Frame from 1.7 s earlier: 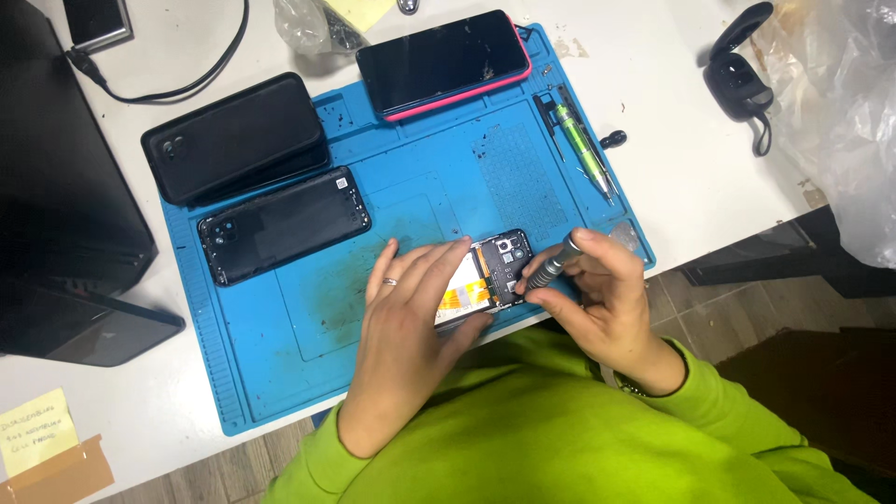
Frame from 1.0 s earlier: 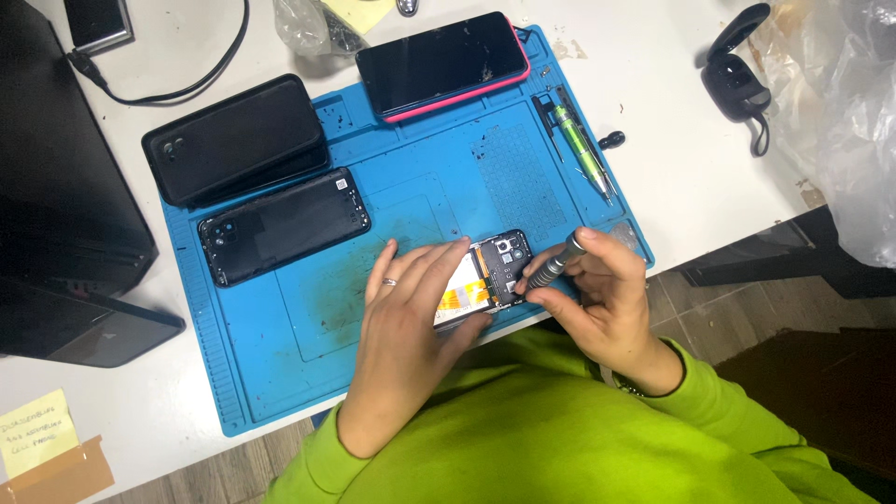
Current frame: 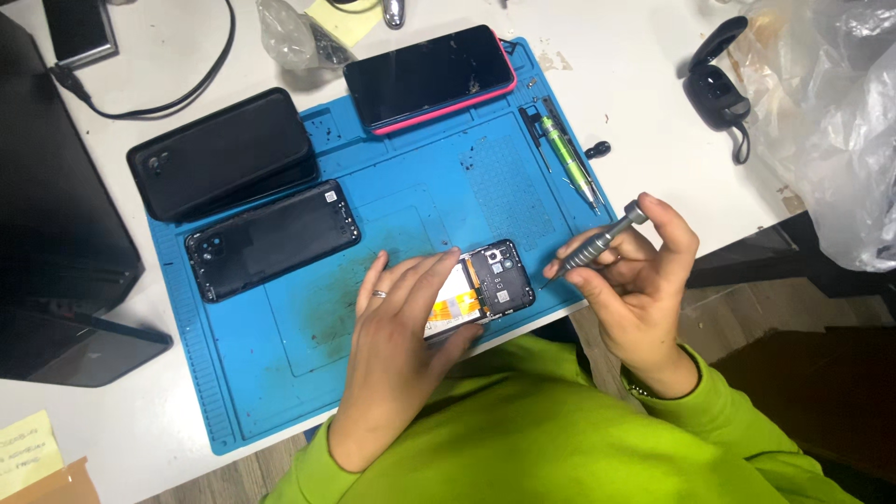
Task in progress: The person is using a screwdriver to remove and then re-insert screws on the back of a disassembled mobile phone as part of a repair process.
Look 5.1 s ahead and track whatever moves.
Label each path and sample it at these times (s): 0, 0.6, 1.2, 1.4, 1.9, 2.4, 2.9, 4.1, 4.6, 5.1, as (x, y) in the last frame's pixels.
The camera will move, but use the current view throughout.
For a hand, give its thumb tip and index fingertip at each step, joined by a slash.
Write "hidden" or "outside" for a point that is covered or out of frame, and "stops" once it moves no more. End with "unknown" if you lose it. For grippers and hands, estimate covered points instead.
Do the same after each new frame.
silver precision screwdriver: (589, 248) (560, 197) (609, 177) (603, 180) (580, 189) (493, 194) (489, 197) (486, 215) stops
left hand: (476, 327)/(457, 254) (476, 327)/(453, 252) (486, 331)/(430, 235) (483, 328)/(420, 232) (482, 325)/(428, 234) (475, 329)/(436, 242) stops
right hand: (574, 274)/(642, 204) (538, 227)/(598, 142) (595, 194)/(667, 125) (587, 199)/(661, 126) (557, 212)/(633, 134) (473, 227)/(513, 137) (471, 229)/(510, 143) (469, 248)/(501, 182) (480, 246)/(489, 180) (477, 252)/(490, 194)

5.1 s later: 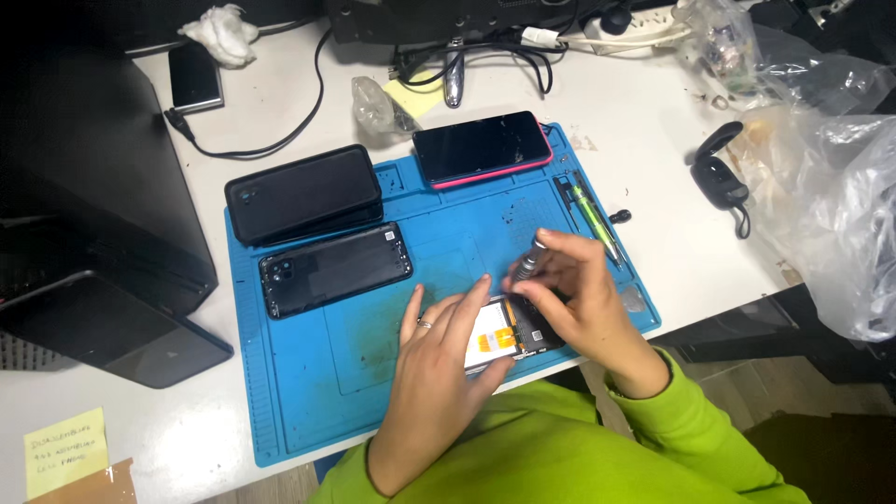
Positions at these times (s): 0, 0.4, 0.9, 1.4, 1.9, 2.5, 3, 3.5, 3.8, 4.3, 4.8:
silver precision screwdriver: (529, 262) (531, 259) (522, 266) (614, 229) (599, 234) (597, 237) (598, 236) (600, 238) stops
left hand: (511, 362)/(488, 281) (510, 361)/(488, 283) (511, 360)/(487, 284) (454, 321)/(465, 302) (476, 280)/(480, 274) (475, 276)/(477, 278) (482, 286)/(477, 280) (526, 356)/(534, 354) (535, 344)/(538, 348) (545, 346)/(543, 342) (540, 347)/(548, 344)
right hand: (521, 289)/(538, 239) (515, 287)/(548, 226) (515, 295)/(532, 243) (590, 245)/(657, 192) (577, 254)/(637, 194) (574, 254)/(636, 198) (575, 253)/(636, 198) (579, 257)/(638, 199) (574, 261)/(633, 208) stops

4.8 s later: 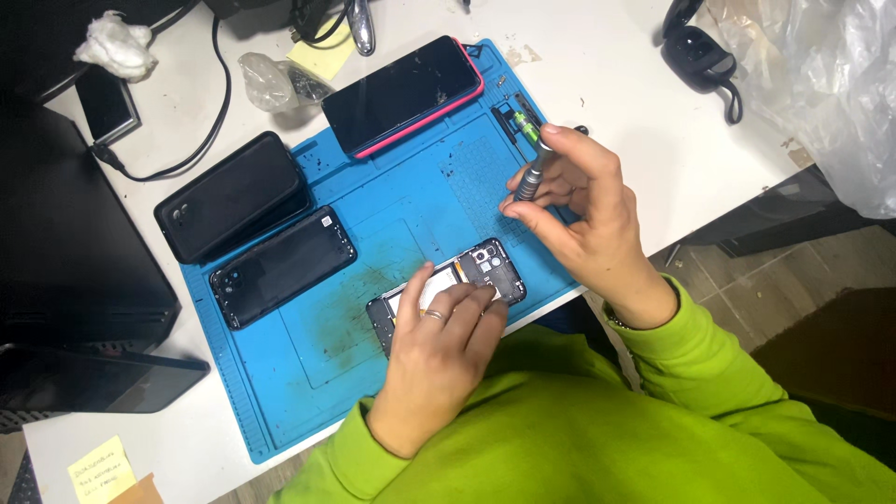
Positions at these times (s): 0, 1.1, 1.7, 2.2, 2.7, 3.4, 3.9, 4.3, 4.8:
silver precision screwdriver: (531, 179) (529, 180) (527, 180) (515, 257) (512, 274) (502, 295) (511, 308) (504, 315) (521, 308)
left hand: (491, 310)/(499, 305) (497, 304)/(497, 307) (496, 320)/(497, 315) (490, 329)/(497, 313) (487, 323)/(492, 315) (490, 326)/(495, 312) (481, 325)/(491, 310) (478, 338)/(491, 316) (476, 336)/(496, 315)
right hand: (506, 210)/(549, 132) (509, 211)/(549, 135) (504, 211)/(543, 133) (509, 288)/(528, 206) (509, 304)/(521, 240) (522, 304)/(511, 272) (516, 317)/(527, 296) (526, 321)/(528, 307) (538, 311)/(545, 298)

